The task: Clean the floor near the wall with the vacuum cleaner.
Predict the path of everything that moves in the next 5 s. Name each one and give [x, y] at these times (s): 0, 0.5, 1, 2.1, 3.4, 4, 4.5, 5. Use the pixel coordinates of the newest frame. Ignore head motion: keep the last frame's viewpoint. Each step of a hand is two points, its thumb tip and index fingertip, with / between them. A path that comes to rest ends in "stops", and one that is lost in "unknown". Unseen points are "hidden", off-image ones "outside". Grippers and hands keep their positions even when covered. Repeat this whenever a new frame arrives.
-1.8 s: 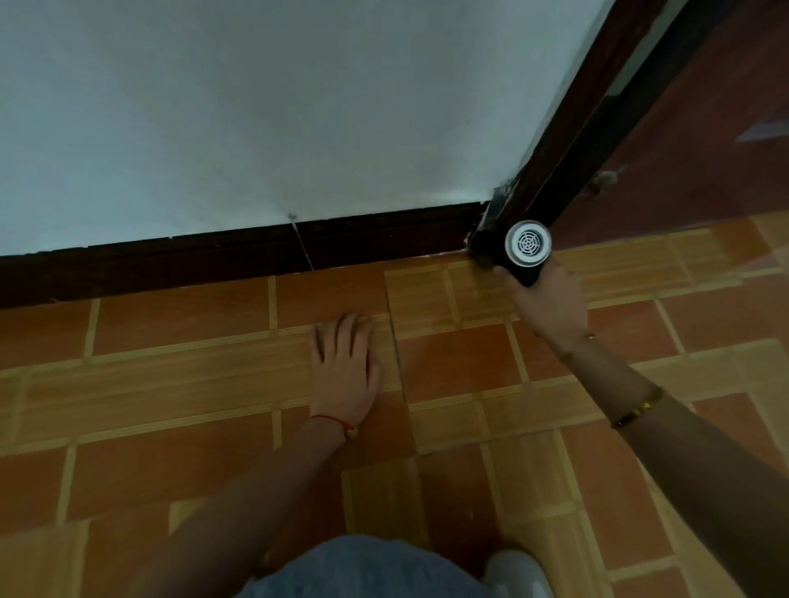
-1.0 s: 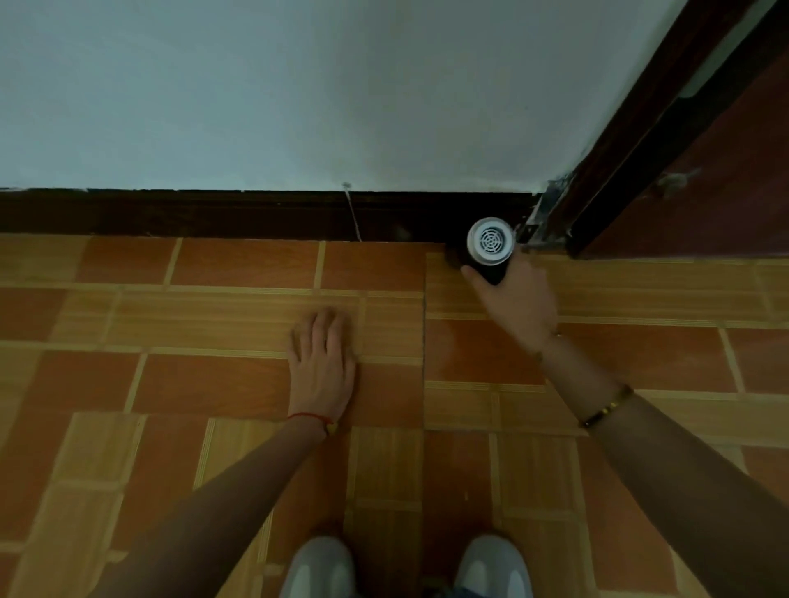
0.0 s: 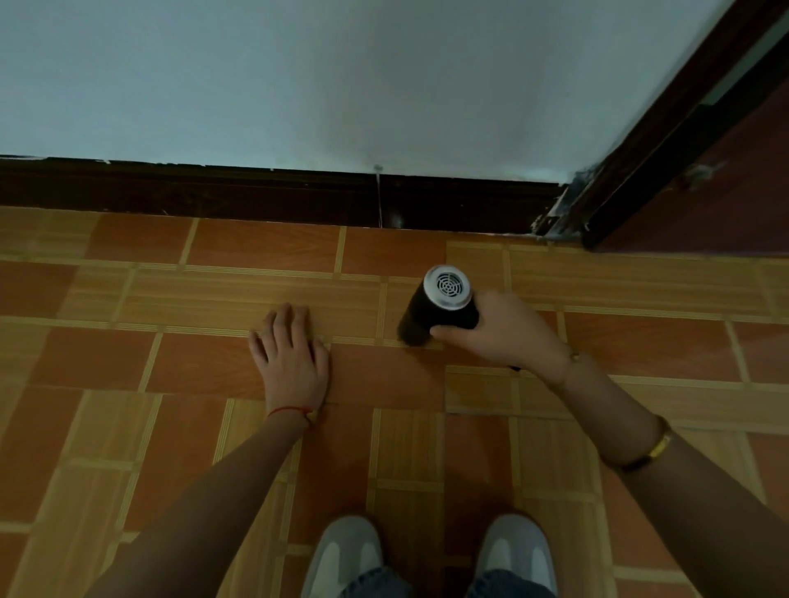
black handheld vacuum cleaner: [436, 306] [436, 324] [482, 316] [532, 233] [440, 224] [300, 211] [273, 208] [208, 201]
left hand: [315, 340]/[300, 313] [316, 342]/[301, 315] [367, 342]/[359, 314] [377, 337]/[370, 308] [315, 334]/[302, 311] [287, 337]/[269, 315] [277, 334]/[262, 312] [263, 332]/[246, 308]
right hand: [432, 327]/[446, 306] [431, 346]/[443, 321] [469, 337]/[489, 329] [508, 243]/[530, 248] [421, 241]/[442, 227] [283, 227]/[306, 202] [257, 227]/[282, 204] [195, 221]/[222, 196]

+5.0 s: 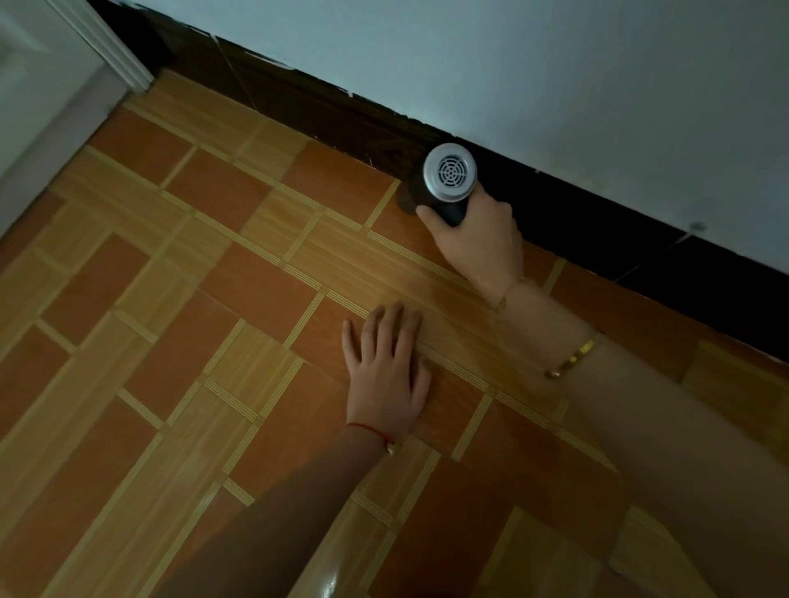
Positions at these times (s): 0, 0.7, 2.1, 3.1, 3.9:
black handheld vacuum cleaner: [438, 185] [440, 185] outside outside [657, 318]
left hand: [424, 352]/[415, 314] [424, 355]/[415, 316] [512, 410]/[515, 364] [506, 405]/[507, 360] [420, 362]/[424, 323]
right hand: [417, 207]/[450, 182] [419, 210]/[451, 185] [768, 394]/outside outside [630, 333]/[670, 316]

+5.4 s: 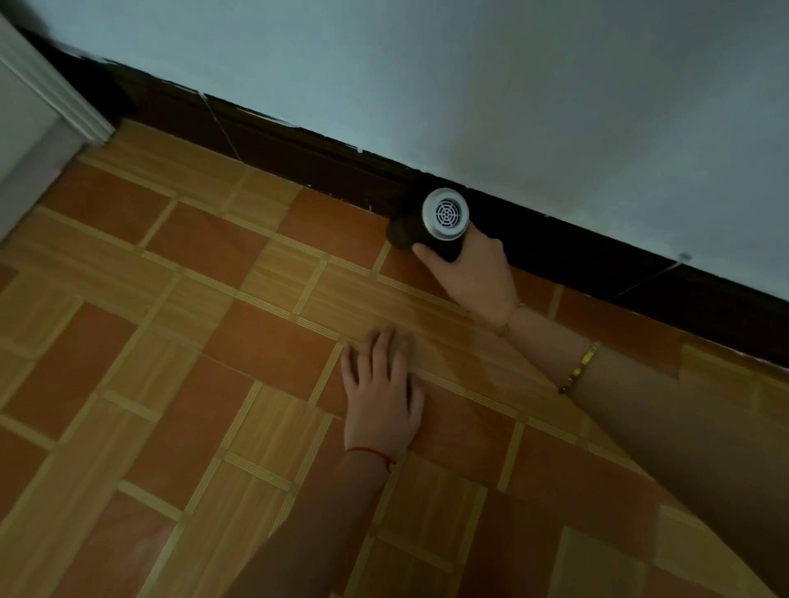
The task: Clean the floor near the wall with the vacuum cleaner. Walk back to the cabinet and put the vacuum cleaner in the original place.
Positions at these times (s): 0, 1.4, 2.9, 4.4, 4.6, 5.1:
black handheld vacuum cleaner: [433, 223] [652, 320] [759, 407] outside hidden hidden
left hand: [413, 374]/[403, 339] [419, 383]/[409, 351] [530, 420]/[532, 381] [695, 394]/[666, 374] unknown
right hand: [413, 244]/[437, 216] [622, 336]/[645, 321] [728, 419]/[716, 436] outside unknown

